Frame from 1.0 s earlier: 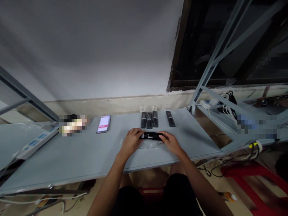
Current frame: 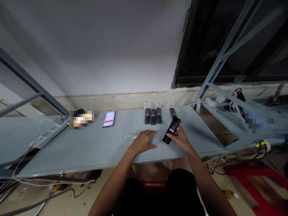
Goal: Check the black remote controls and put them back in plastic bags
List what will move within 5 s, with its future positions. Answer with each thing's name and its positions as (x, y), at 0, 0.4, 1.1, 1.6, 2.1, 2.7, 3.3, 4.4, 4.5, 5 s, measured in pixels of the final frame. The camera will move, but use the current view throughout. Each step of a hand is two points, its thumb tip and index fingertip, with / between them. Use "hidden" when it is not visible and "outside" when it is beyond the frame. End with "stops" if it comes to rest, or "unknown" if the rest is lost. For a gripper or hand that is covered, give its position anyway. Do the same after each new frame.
black remote control: (171, 130) (169, 132) (165, 132) (160, 139) (156, 154) (158, 152) (159, 147) (159, 145) stops
clear plastic bag: (137, 139) (137, 143) (146, 156) (151, 154) (156, 152) (158, 149) (158, 145) (159, 143) stops
left hand: (156, 147)/(157, 132) (158, 145)/(160, 134) (160, 134)/(162, 136) (158, 131)/(158, 134) (159, 128)/(160, 130) (162, 131)/(160, 132) (158, 130)/(158, 129) (157, 133)/(155, 130) stops
right hand: (167, 134)/(173, 123) (165, 132)/(179, 120) (165, 134)/(173, 119) (163, 134)/(165, 126) (163, 133)/(164, 134) (164, 128)/(165, 127) (163, 132)/(160, 129) (157, 135)/(156, 133) (158, 133)/(157, 134) (158, 133)/(160, 134)

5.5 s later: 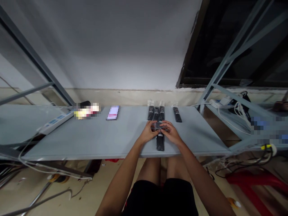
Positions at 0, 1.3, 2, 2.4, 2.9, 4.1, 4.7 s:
black remote control: (160, 139) (170, 113) stops
black remote control: (162, 113) (162, 113) (157, 119) (157, 116) (159, 118) (167, 126) (167, 120)
clear plastic bag: (160, 136) (169, 111) stops
clear plastic bag: (162, 111) (161, 111) (157, 119) (157, 116) (157, 116) (137, 131) (140, 130)
left hand: (160, 131)/(157, 122) (158, 127)/(159, 124) (154, 123)/(151, 119) (149, 113)/(148, 109) (149, 104)/(149, 103) (150, 133)/(152, 128) (156, 134)/(158, 130)
right hand: (161, 129)/(160, 126) (162, 119)/(160, 118) (160, 127)/(159, 125) (170, 120)/(170, 118) (169, 121)/(165, 124) (174, 123)/(175, 122) (165, 125)/(166, 120)

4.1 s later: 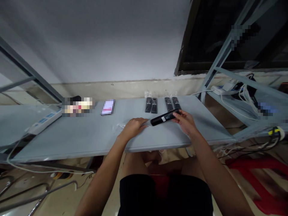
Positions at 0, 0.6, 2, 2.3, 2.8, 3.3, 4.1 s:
black remote control: (165, 118) (165, 111) (147, 109) (150, 110) stops
clear plastic bag: (133, 125) (136, 124) (145, 124) stops
left hand: (147, 126)/(149, 121) (154, 126)/(156, 122) (139, 111)/(143, 106) stops
right hand: (173, 113)/(174, 112) (164, 117)/(165, 111) (161, 109)/(157, 105) (160, 113)/(159, 102) stops

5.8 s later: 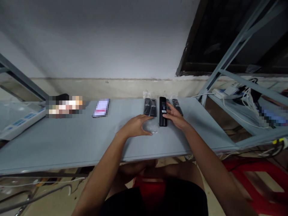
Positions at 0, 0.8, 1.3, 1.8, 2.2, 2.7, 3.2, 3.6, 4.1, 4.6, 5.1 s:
black remote control: (163, 112) (161, 111) (157, 113) (158, 120) (154, 127) (151, 144) (150, 140) (150, 142) (150, 138) (154, 135) (155, 134)
clear plastic bag: (142, 127) (134, 127) (139, 127) (147, 138) (150, 142) (151, 142) (151, 137) (151, 138) (151, 135) (154, 132) (155, 132)
left hand: (152, 135)/(154, 118) (149, 123)/(152, 113) (153, 123)/(155, 113) (153, 119)/(154, 120) (155, 118)/(153, 121) (156, 118)/(155, 120) (154, 118)/(152, 115) (156, 119)/(154, 116) (153, 115)/(149, 110) (154, 118)/(153, 117) (152, 116)/(152, 117)
right hand: (163, 115)/(164, 102) (160, 113)/(170, 100) (157, 115)/(165, 101) (160, 116)/(161, 104) (158, 117)/(156, 112) (157, 122)/(157, 127) (158, 118)/(160, 119) (158, 117)/(155, 115) (157, 118)/(156, 120) (157, 118)/(155, 117) (159, 119)/(157, 119)

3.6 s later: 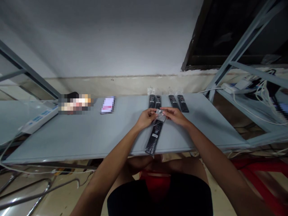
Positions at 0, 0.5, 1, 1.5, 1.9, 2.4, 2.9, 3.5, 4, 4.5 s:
black remote control: (154, 137) (155, 133) (159, 130) (159, 129) (163, 123) (167, 105) (167, 101) stops
black remote control: (158, 102) (158, 102) (158, 102) (158, 102) (158, 102) (158, 102) (156, 103) (147, 102) (154, 102) (154, 109)
clear plastic bag: (155, 133) (155, 130) (159, 127) (159, 127) (163, 121) (166, 103) (167, 99) stops
clear plastic bag: (158, 100) (158, 100) (158, 100) (158, 100) (158, 100) (158, 100) (156, 101) (147, 103) (151, 102) (143, 98)
left hand: (160, 115)/(158, 111) (157, 111)/(153, 106) (158, 114)/(157, 113) (156, 112)/(157, 113) (157, 115)/(156, 110) (151, 113)/(154, 111) (153, 110)/(153, 109) (142, 104)/(138, 98) (137, 92)/(139, 91) (136, 86)/(132, 83)
right hand: (162, 113)/(160, 110) (161, 113)/(161, 116) (161, 114)/(160, 113) (164, 114)/(161, 114) (163, 114)/(163, 111) (166, 97)/(164, 96) (156, 111)/(154, 111) (163, 105)/(163, 103) (163, 104)/(162, 106) (162, 111)/(158, 108)

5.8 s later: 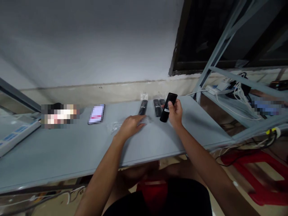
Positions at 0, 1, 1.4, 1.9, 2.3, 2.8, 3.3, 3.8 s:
black remote control: (168, 107) (153, 117) (143, 114) (145, 114) (145, 115) (147, 117) (148, 117) (159, 109)
clear plastic bag: (128, 125) (140, 129) (140, 129) (140, 129) (140, 129) (140, 129) (140, 129) (130, 129)
left hand: (144, 124)/(147, 116) (145, 120)/(151, 114) (138, 119)/(142, 111) (134, 118)/(138, 111) (133, 119)/(138, 112) (142, 121)/(146, 113) (146, 121)/(150, 114) (145, 128)/(147, 119)
right hand: (168, 102)/(169, 99) (151, 119)/(151, 115) (155, 113)/(155, 113) (155, 117)/(153, 107) (155, 117)/(153, 107) (153, 113)/(152, 115) (152, 117)/(151, 114) (156, 112)/(159, 101)

